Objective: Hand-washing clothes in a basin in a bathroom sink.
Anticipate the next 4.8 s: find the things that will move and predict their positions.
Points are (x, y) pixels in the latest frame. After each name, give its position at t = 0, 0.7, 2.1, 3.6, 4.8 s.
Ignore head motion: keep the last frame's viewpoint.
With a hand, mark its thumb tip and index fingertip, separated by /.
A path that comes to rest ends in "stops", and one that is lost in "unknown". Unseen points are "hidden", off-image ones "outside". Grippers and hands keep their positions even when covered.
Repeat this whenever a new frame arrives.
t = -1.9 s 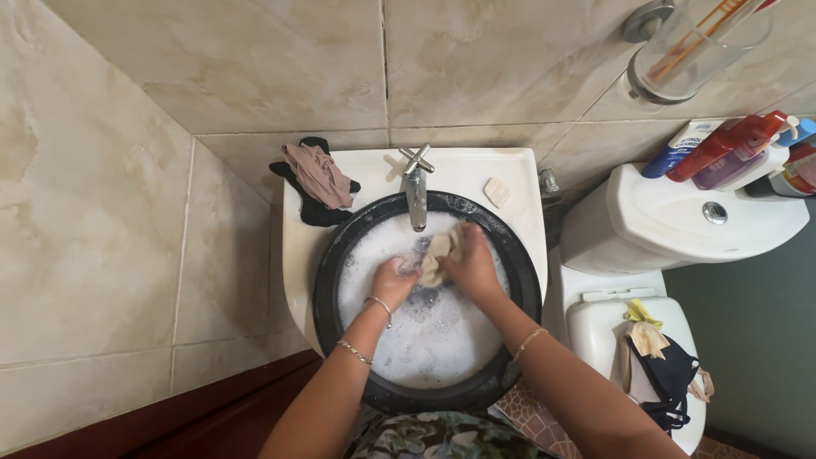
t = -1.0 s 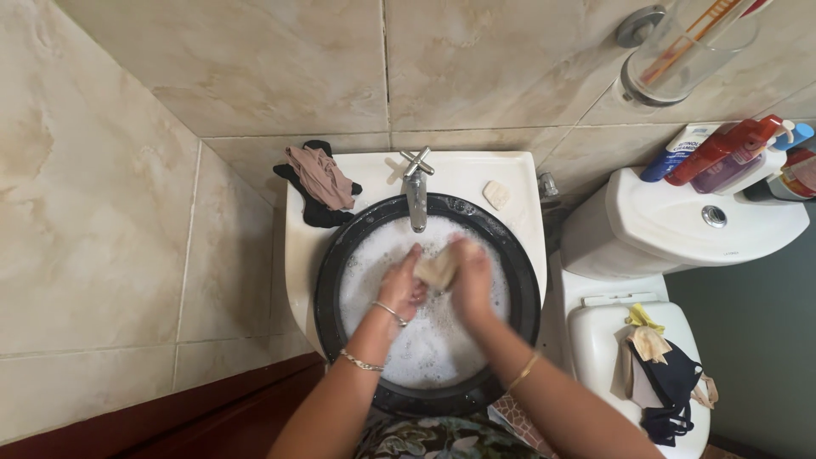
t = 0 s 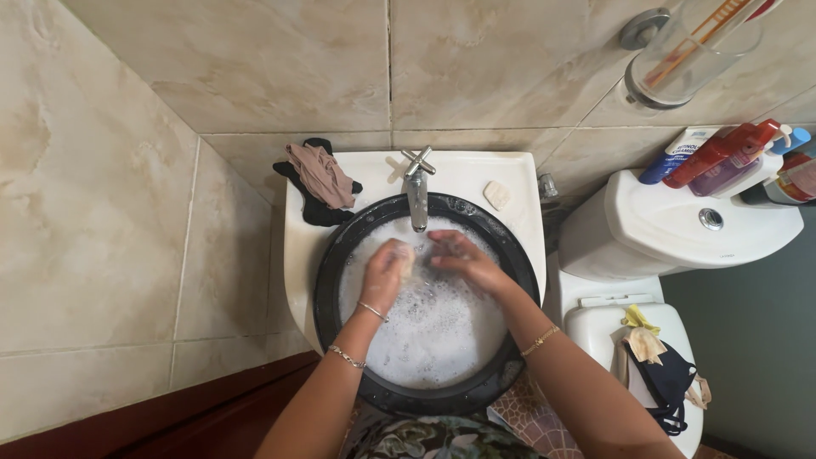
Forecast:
small cream-colored garment: (404, 261) (429, 256) (417, 264) (422, 288) hidden
left hand: (398, 251)/(401, 241) (427, 251)/(432, 246) (397, 260)/(403, 262) (429, 256)/(446, 262) (443, 269)/(458, 275)
right hand: (436, 254)/(432, 241) (431, 273)/(425, 262) (445, 239)/(461, 239) (400, 277)/(408, 278) (428, 270)/(429, 273)

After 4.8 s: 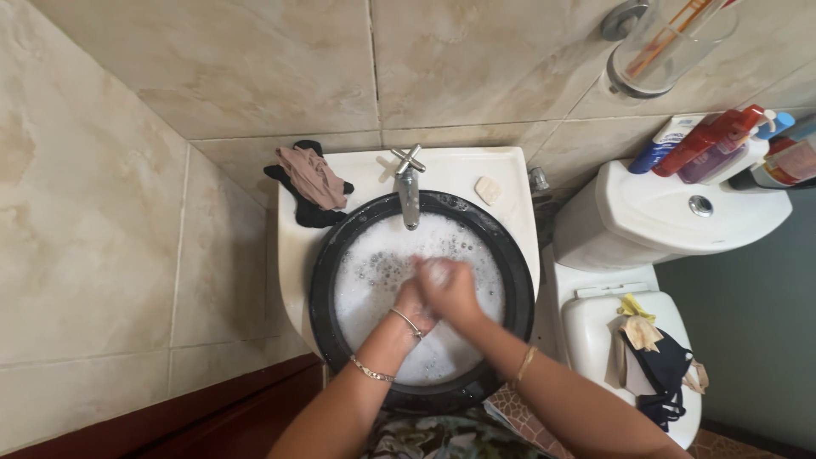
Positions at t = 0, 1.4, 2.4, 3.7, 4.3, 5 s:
small cream-colored garment: hidden (446, 268) (428, 263) (422, 278) (441, 305) (432, 288)
left hand: (438, 264)/(452, 269) (421, 255)/(424, 261) (415, 257)/(409, 261) (410, 258)/(403, 265) (430, 269)/(447, 271) (415, 269)/(407, 260)
right hand: (421, 266)/(422, 269) (466, 265)/(462, 275) (436, 264)/(450, 252) (443, 263)/(448, 260) (428, 253)/(424, 255) (438, 284)/(447, 269)

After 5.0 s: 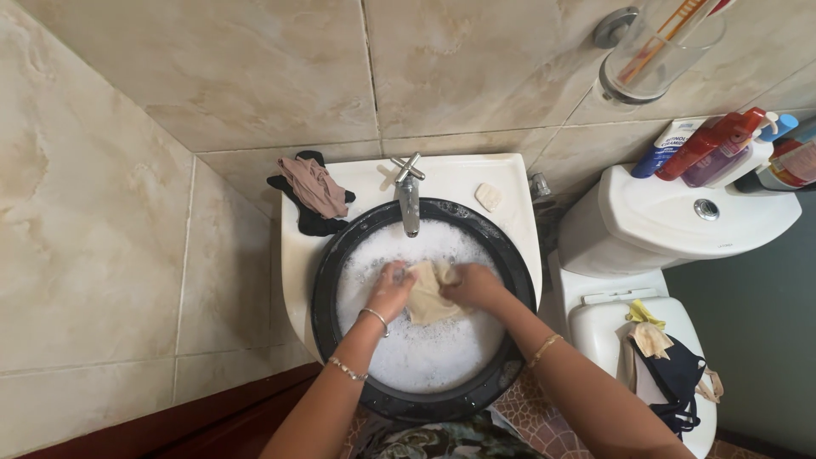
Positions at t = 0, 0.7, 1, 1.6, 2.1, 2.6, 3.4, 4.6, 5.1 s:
left hand: (414, 275)/(407, 267) (426, 267)/(437, 275) (407, 259)/(404, 261) (430, 252)/(444, 269) (434, 270)/(444, 274) (406, 270)/(399, 273) (413, 264)/(430, 266) (429, 270)/(442, 273) (417, 279)/(404, 266)
right hand: (437, 289)/(446, 274) (394, 296)/(399, 293) (456, 245)/(463, 257) (450, 298)/(448, 289) (433, 249)/(435, 270) (440, 254)/(446, 276) (403, 266)/(406, 266) (413, 273)/(413, 272) (437, 285)/(442, 274)

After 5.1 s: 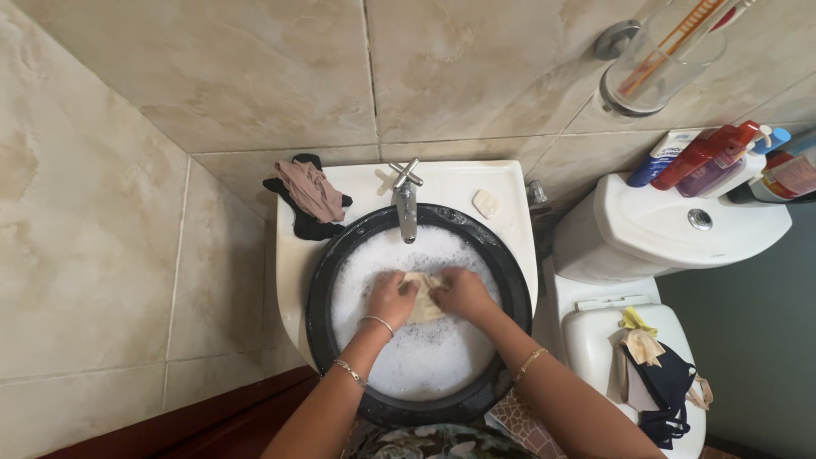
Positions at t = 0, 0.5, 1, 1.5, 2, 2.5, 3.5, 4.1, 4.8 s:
small cream-colored garment: (423, 298) (439, 314) (436, 300) (429, 309) (423, 322) (433, 289) (431, 290) (428, 285) (424, 279)
left hand: (416, 283)/(403, 269) (434, 275)/(447, 282) (428, 287)/(433, 292) (437, 289)/(423, 306) (416, 258)/(433, 277) (414, 269)/(428, 274) (424, 267)/(440, 271) (414, 276)/(431, 282) (415, 268)/(418, 272)
right hand: (435, 289)/(440, 278) (420, 274)/(426, 289) (439, 255)/(445, 274) (430, 312)/(422, 280) (405, 274)/(412, 281) (446, 251)/(453, 259) (431, 249)/(431, 253) (407, 274)/(413, 290) (456, 240)/(449, 261)

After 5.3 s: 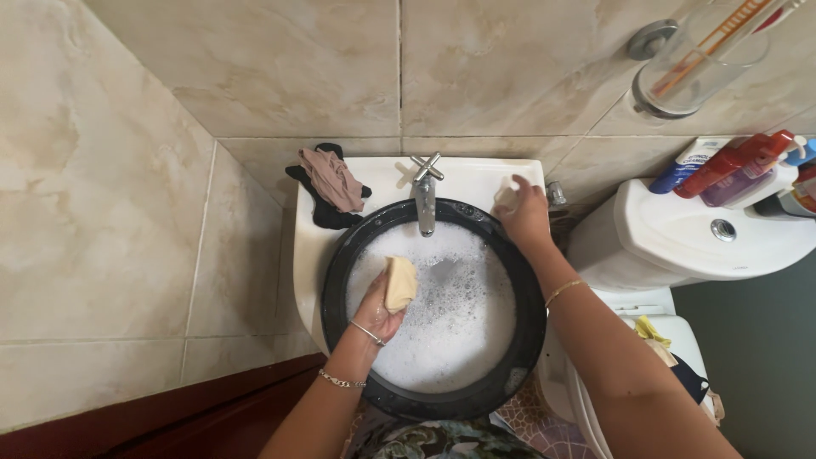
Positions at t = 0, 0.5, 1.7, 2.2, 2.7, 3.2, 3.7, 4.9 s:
small cream-colored garment: (400, 283) (402, 275) (427, 294) (447, 303) (419, 282) (431, 296) (425, 299) hidden
small white soap bar: (506, 199) hidden (479, 266) (482, 284) (468, 272) (418, 279) (438, 253) (422, 311)
left hand: (390, 272)/(396, 264) (395, 265)/(412, 261) (432, 294)/(432, 276) (449, 281)/(462, 275) (410, 269)/(403, 238) (415, 331)/(436, 307) (392, 341)/(431, 327) (385, 335)/(428, 332)
right hand: (499, 208)/(513, 178) (471, 281)/(467, 268) (475, 257)/(470, 256) (478, 267)/(470, 270) (460, 274)/(463, 269) (418, 280)/(418, 275) (441, 262)/(445, 247) (431, 308)/(423, 284)

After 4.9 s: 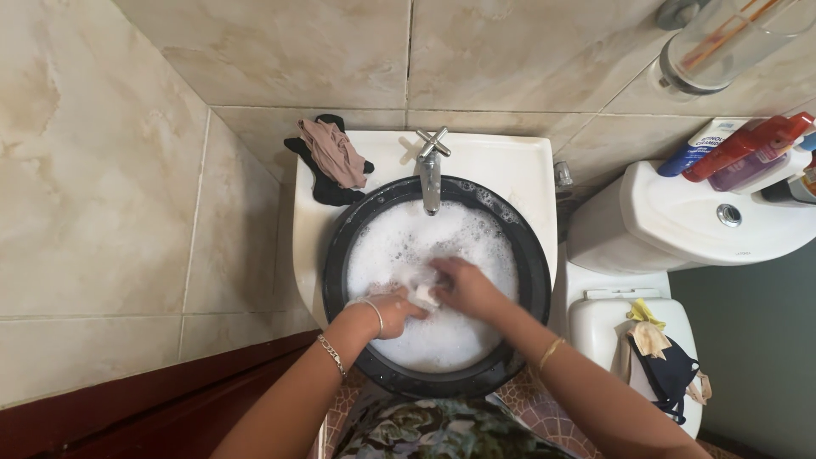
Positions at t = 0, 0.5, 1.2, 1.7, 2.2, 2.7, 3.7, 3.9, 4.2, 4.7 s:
small cream-colored garment: hidden (432, 290) (430, 278) (425, 259) (384, 280) (421, 285) (439, 242) (423, 265) (445, 254) (468, 263)
small white soap bar: (425, 297) (455, 278) (497, 252) (454, 294) (417, 287) (468, 269) hidden hidden hidden hidden
left hand: (386, 320)/(430, 318) (387, 322)/(431, 317) (439, 263)/(433, 271) (414, 249)/(421, 238) (389, 238)/(435, 246) (432, 244)/(443, 250) (407, 232)/(449, 222) (410, 241)/(445, 232) (430, 237)/(456, 228) (454, 241)/(482, 234)
right hand: (434, 294)/(426, 269) (449, 268)/(449, 244) (495, 243)/(489, 240) (444, 270)/(432, 271) (388, 301)/(382, 269) (445, 274)/(445, 262) (427, 251)/(422, 220) (426, 244)/(424, 218) (454, 225)/(450, 203) (474, 223)/(467, 200)

